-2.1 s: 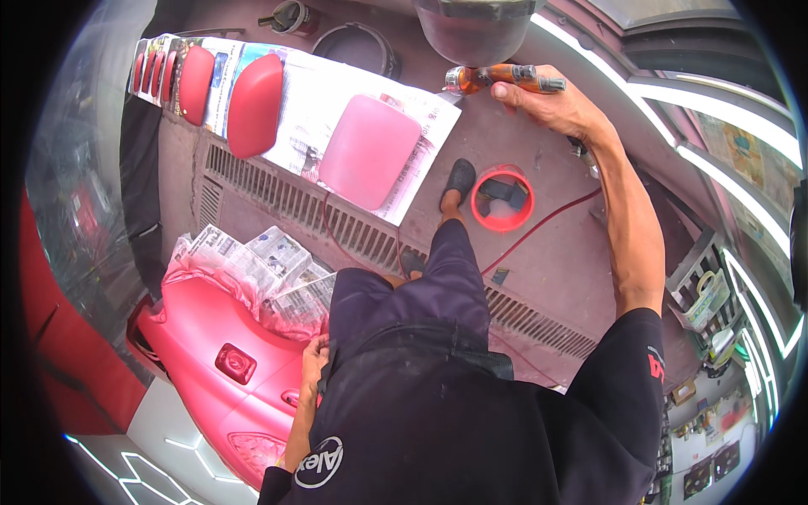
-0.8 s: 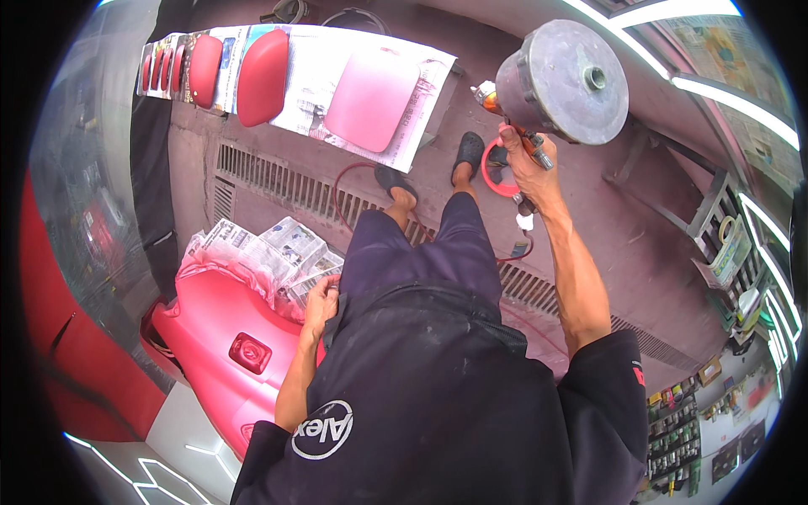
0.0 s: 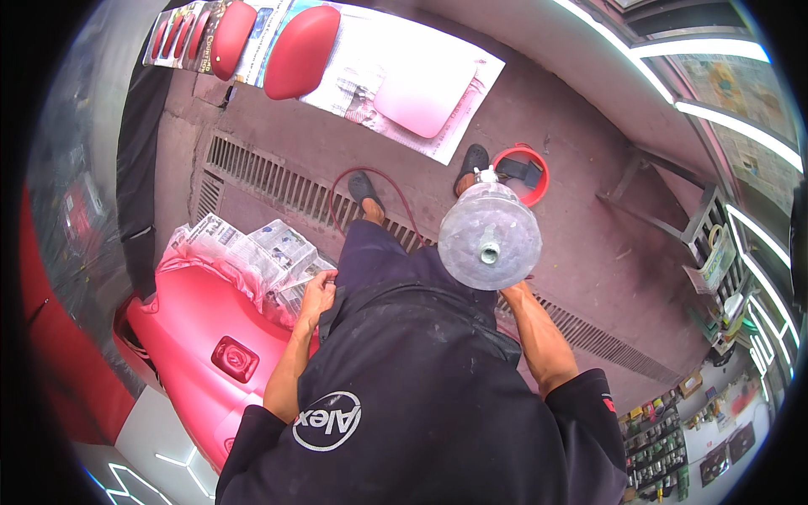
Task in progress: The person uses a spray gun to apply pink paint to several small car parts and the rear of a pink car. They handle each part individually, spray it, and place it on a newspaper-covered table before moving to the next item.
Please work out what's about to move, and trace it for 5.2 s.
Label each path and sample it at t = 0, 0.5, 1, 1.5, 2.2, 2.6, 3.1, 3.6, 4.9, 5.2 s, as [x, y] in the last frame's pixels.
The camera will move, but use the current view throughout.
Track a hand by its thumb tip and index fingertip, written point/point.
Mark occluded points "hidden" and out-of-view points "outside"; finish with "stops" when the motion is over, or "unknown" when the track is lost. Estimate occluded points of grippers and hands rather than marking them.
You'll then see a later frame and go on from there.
orange spray gun with grey paint cup: [489, 234] [406, 247] [351, 216] [305, 141] [340, 26] [330, 72] [320, 119] [407, 308] [504, 346] [504, 342]
left hand: [330, 283]/[335, 269] [266, 250]/[275, 240] [234, 214]/[244, 207] [210, 164]/[218, 164] [186, 120]/[194, 119] [189, 110]/[197, 108] [197, 95]/[207, 94] [338, 151]/[357, 148] [404, 112]/[395, 89] [424, 117]/[420, 107]
right hand: [466, 237]/[475, 218] [390, 247]/[406, 232] [341, 209]/[361, 194] [309, 152]/[328, 146] [313, 60]/[325, 72] [304, 102]/[314, 115] [294, 147]/[310, 158] [372, 274]/[380, 275] [467, 324]/[466, 318] [470, 320]/[463, 315]

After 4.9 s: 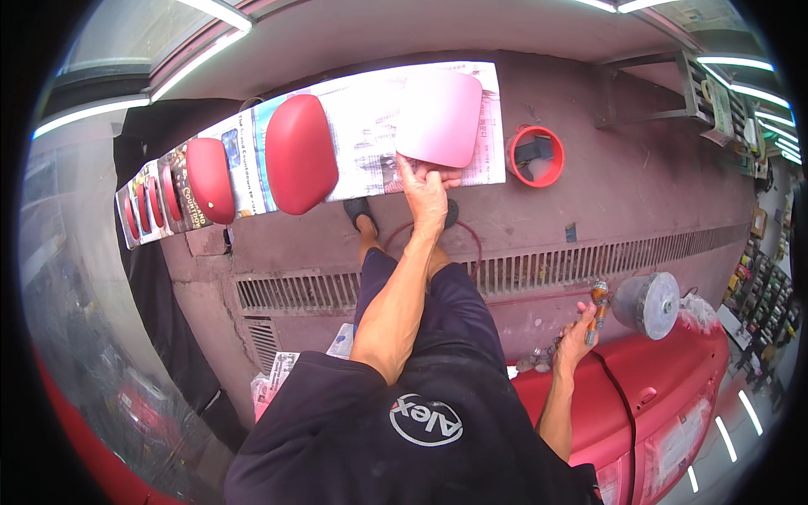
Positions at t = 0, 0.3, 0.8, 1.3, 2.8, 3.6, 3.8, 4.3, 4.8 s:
orange spray gun with grey paint cup: [631, 304] [631, 300] [628, 296] [594, 318] [513, 332] [572, 197] [574, 154] [561, 198] [537, 233]
flat pink fuel door cover: [438, 119] [444, 119] [424, 112] [448, 154] [453, 133] stops
left hand: [434, 160]/[409, 144] [454, 155]/[442, 148] [430, 143]/[414, 137] [402, 151]/[409, 125] [425, 82]/[460, 67] [297, 342]/[291, 335] [300, 371]/[293, 366] [301, 378]/[296, 373] [301, 366]/[297, 360]
right hand: [594, 308]/[586, 304] [595, 302]/[583, 303] [592, 301]/[583, 298] [559, 313]/[556, 308] [486, 309]/[474, 291] [563, 232]/[547, 216] [565, 183]/[549, 160] [550, 238]/[541, 222] [489, 253]/[493, 245]

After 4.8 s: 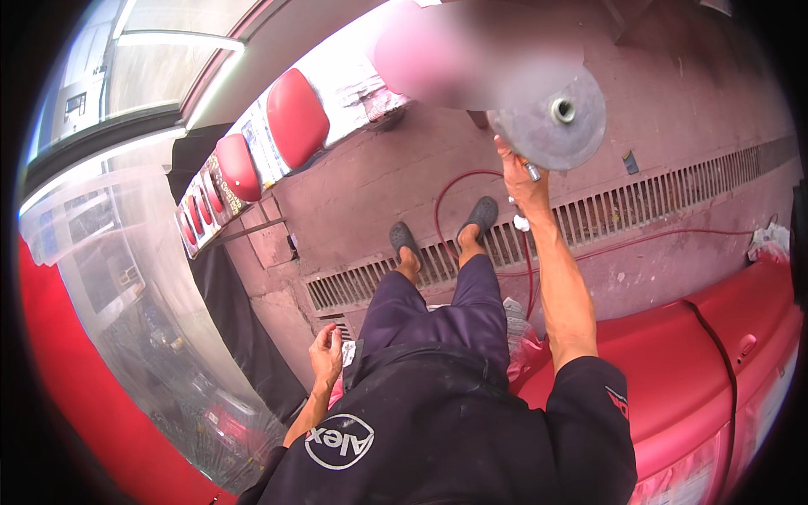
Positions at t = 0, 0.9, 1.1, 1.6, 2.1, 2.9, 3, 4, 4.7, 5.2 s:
orange spray gun with grey paint cup: [543, 120] [509, 86] [525, 26] outside [371, 94] [500, 193] [505, 197] hidden [578, 308] [561, 312]
pink-red side mirror cover: [297, 117] [297, 117] [297, 117] [297, 117] [297, 117] [297, 117] [297, 117] [290, 209] [232, 248] [261, 290]
left hand: [338, 331]/[336, 327] [358, 337]/[359, 333] [362, 333]/[364, 329] [373, 338]/[375, 335] [378, 336]/[378, 332] [294, 195]/[305, 189] [286, 176]/[298, 171] [289, 242]/[292, 227] [223, 258]/[238, 245] [243, 285]/[258, 273]
right hand: [495, 156]/[499, 148] [465, 152]/[473, 162] [491, 89]/[507, 114] [437, 21]/[463, 47] [365, 161]/[393, 167] [457, 242]/[468, 230] [466, 248]/[476, 233] unknown

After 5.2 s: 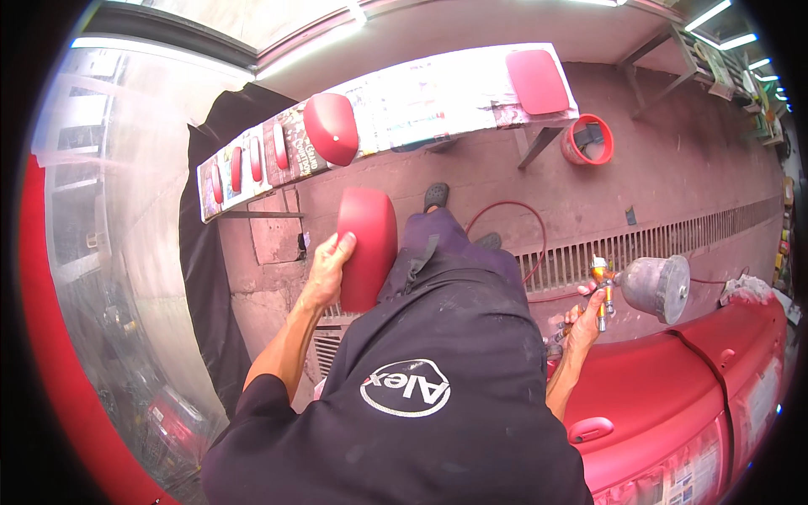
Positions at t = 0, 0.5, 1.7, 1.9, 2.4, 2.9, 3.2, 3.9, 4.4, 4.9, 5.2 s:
orange spray gun with grey paint cup: [639, 285] [597, 249] [553, 231] [552, 226] [553, 207] [564, 213] [577, 184] [500, 210] [517, 188] [507, 201] [529, 212]
pink-red side mirror cover: [366, 247] [451, 145] [437, 105] [437, 103] [437, 93] [435, 95] stops
left hand: [350, 234]/[365, 229] [416, 112]/[438, 111] [417, 71]/[420, 80] [423, 71]/[409, 76] [447, 118]/[410, 85] [440, 90]/[393, 84] [431, 144]/[394, 113] [435, 303]/[406, 290] [433, 274]/[430, 260] [445, 173]/[427, 145] [452, 155]/[439, 122]
right hand: [605, 291]/[593, 284] [541, 269]/[538, 267] [487, 241]/[494, 243] [486, 233]/[495, 238] [490, 219]/[500, 226] [500, 227]/[511, 232] [522, 201]/[519, 210] [492, 230]/[498, 206] [471, 230]/[474, 220] [462, 224]/[462, 215] [477, 225]/[480, 218]

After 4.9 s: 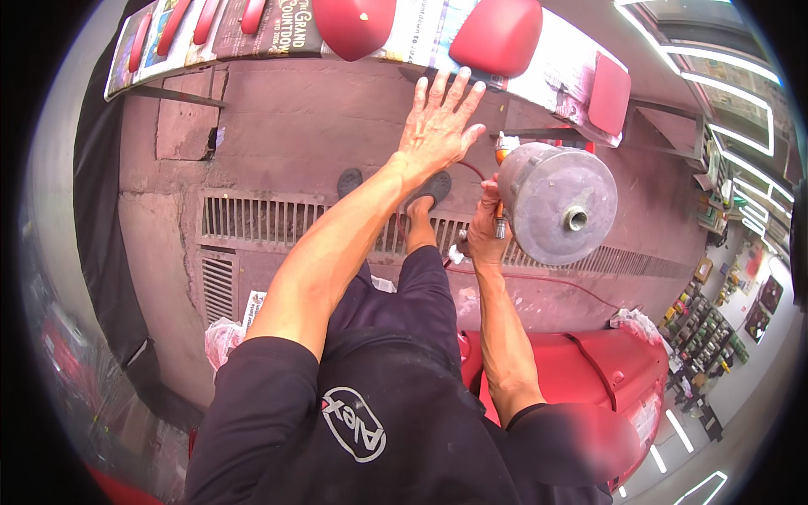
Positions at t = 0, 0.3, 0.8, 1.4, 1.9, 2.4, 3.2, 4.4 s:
orange spray gun with grey paint cup: [552, 201] [549, 213] [530, 227] [515, 239] [523, 240] [506, 224] [386, 159] [610, 154]
left hand: [481, 128]/[479, 85] [489, 108]/[498, 66] [490, 95]/[508, 62] [520, 50]/outside [517, 57]/outside [396, 102]/[398, 96] [312, 265]/[305, 257] [371, 272]/[357, 269]
right hand: [482, 200]/[487, 189] [484, 201]/[490, 194] [481, 238]/[485, 227] [473, 251]/[478, 241] [475, 250]/[482, 241] [479, 221]/[490, 209] [414, 177]/[431, 160] [578, 170]/[569, 169]

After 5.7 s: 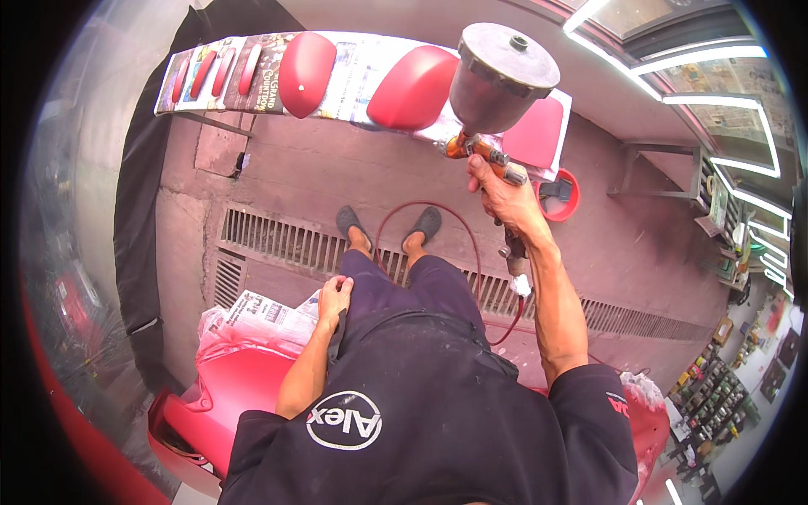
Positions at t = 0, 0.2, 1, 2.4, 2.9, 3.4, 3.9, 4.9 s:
orange spray gun with grey paint cup: [490, 107] [520, 71] [494, 2] [356, 55] outside [384, 81] [461, 29] [400, 216]
left hand: [349, 279]/[343, 278] [347, 281]/[342, 281] [338, 297]/[338, 297] [311, 283]/[314, 285] [303, 286]/[306, 287] [304, 276]/[308, 277] [308, 281]/[310, 283] [293, 276]/[298, 278]
right hand: [474, 156]/[469, 163] [502, 111]/[504, 132] outside/[478, 27] [354, 80]/[387, 103] [453, 2]/[479, 33] [376, 125]/[402, 154] [428, 74]/[451, 99] [381, 246]/[380, 239]

